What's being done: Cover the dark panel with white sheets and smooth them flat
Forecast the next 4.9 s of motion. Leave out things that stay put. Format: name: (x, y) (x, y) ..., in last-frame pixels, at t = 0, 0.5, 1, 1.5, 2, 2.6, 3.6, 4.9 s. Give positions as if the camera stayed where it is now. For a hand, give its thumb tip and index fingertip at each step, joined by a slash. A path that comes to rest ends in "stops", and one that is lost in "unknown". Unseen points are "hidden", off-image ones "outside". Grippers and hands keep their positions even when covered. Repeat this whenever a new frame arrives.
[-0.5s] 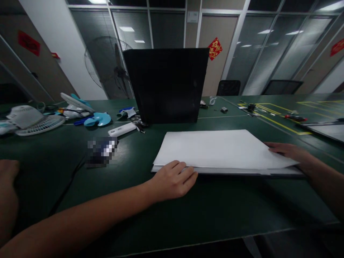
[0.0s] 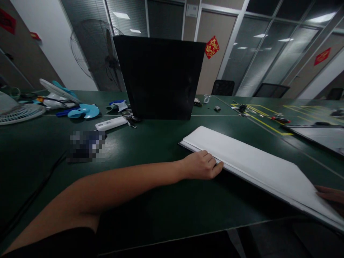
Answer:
dark flat display panel: (253, 182) (249, 172) (248, 169) (217, 165) (177, 149) (177, 167) stops
translucent white film sheet: (253, 163) (259, 154) (261, 147) hidden hidden (215, 118) (174, 147) (174, 146)
left hand: (217, 166)/(220, 164) (223, 161)/(240, 159) (223, 161)/(231, 158) (186, 182)/(199, 173) (157, 176)/(169, 167) (168, 172)/(182, 165) (158, 170)/(161, 162) (155, 168)/(161, 161)

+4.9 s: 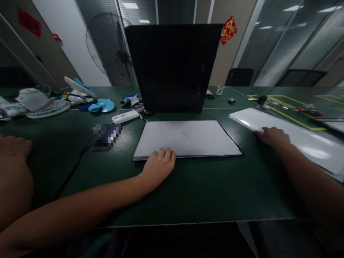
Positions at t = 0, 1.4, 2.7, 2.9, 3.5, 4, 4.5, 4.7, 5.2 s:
glossy white sheet: (288, 135) (275, 136) (271, 137) (271, 137) (277, 136) (282, 134) (273, 133) (268, 133) (264, 120)
right hand: (255, 130)/(262, 130) (240, 130)/(249, 131) (240, 131)/(249, 126) (240, 131)/(249, 125) (248, 126)/(252, 123) (239, 130)/(249, 126) (240, 130)/(254, 129) (241, 130)/(252, 129) (259, 120)/(264, 120)

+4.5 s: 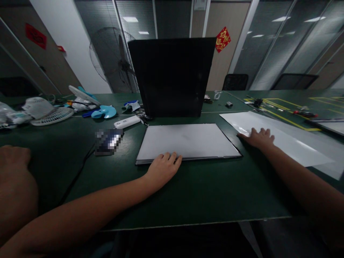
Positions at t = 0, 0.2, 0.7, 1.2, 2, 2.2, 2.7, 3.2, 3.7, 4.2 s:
glossy white sheet: (269, 135) (264, 134) (259, 122) (203, 139) (197, 142) (192, 143) (187, 142) stops
right hand: (239, 133)/(251, 131) (239, 132)/(250, 131) (255, 123)/(260, 122) (218, 151)/(209, 141) (229, 135)/(230, 131) (228, 134)/(227, 131) (228, 136)/(224, 130) (226, 140)/(222, 132) (225, 141)/(219, 133) (247, 132)/(252, 125)

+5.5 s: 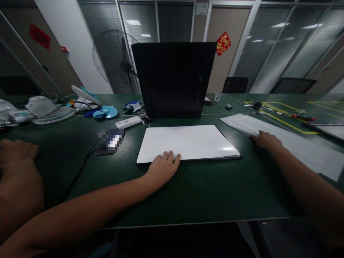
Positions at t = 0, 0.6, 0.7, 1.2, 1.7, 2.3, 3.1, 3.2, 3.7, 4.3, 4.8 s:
matte white film sheet: (274, 138) (239, 119) (219, 113) (203, 140) (204, 141) (196, 141) (191, 142) (191, 142) (186, 143) (152, 144) (152, 144)
translucent white film sheet: (322, 158) (322, 158) (322, 158) (322, 158) (322, 158) (322, 158) (322, 158) (322, 158) (322, 158) (322, 158) (283, 142)
right hand: (250, 135)/(258, 133) (249, 125)/(250, 122) (241, 129)/(240, 124) (219, 148)/(212, 142) (221, 145)/(215, 140) (222, 140)/(217, 135) (229, 134)/(230, 133) (229, 135)/(229, 132) (226, 137)/(224, 135) (249, 134)/(257, 128) (255, 137)/(257, 138)

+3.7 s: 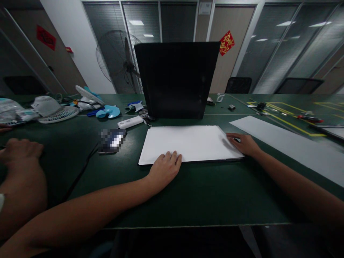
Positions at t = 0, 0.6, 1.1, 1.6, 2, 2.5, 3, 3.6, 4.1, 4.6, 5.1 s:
matte white film sheet: (188, 144) (154, 145) (154, 145) (154, 145) (154, 145) (154, 145) (154, 145) (154, 145) hidden hidden hidden
translucent white film sheet: (290, 144) (290, 144) (289, 145) (256, 115) (206, 140) (209, 142) (210, 143) (207, 143) (199, 144) (192, 144) (187, 145)
right hand: (228, 139)/(227, 136) (253, 136)/(261, 130) (259, 139)/(261, 140) (256, 129)/(256, 121) (217, 153)/(209, 151) (219, 159)/(211, 155) (221, 159)/(213, 153) (246, 133)/(249, 140) (242, 132)/(242, 138) (235, 134)/(235, 139) (228, 138)/(229, 140)

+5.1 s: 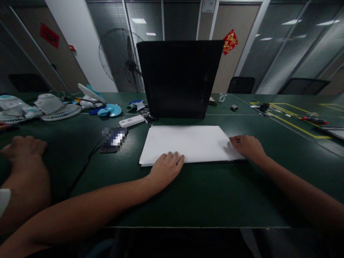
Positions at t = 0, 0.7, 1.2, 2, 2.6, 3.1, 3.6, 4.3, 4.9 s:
dark flat display panel: hidden hidden (195, 162) (259, 167) (279, 139) (282, 127) (276, 131) (167, 148) (173, 145)
translucent white film sheet: (189, 145) (189, 145) (190, 144) (249, 146) hidden hidden hidden hidden hidden
left hand: (175, 163)/(182, 157) (175, 165)/(180, 161) (179, 165)/(185, 159) (190, 188)/(196, 183) (186, 182)/(196, 175) (185, 181)/(196, 174) (191, 188)/(199, 183) (189, 181)/(190, 162) (182, 181)/(192, 160)
right hand: (230, 139)/(231, 141) (231, 138)/(232, 139) (215, 170)/(205, 153) (301, 174)/(290, 163) (318, 142)/(315, 137) (318, 119)/(323, 115) (310, 113)/(317, 103) (217, 132)/(217, 129) (231, 133)/(232, 131)

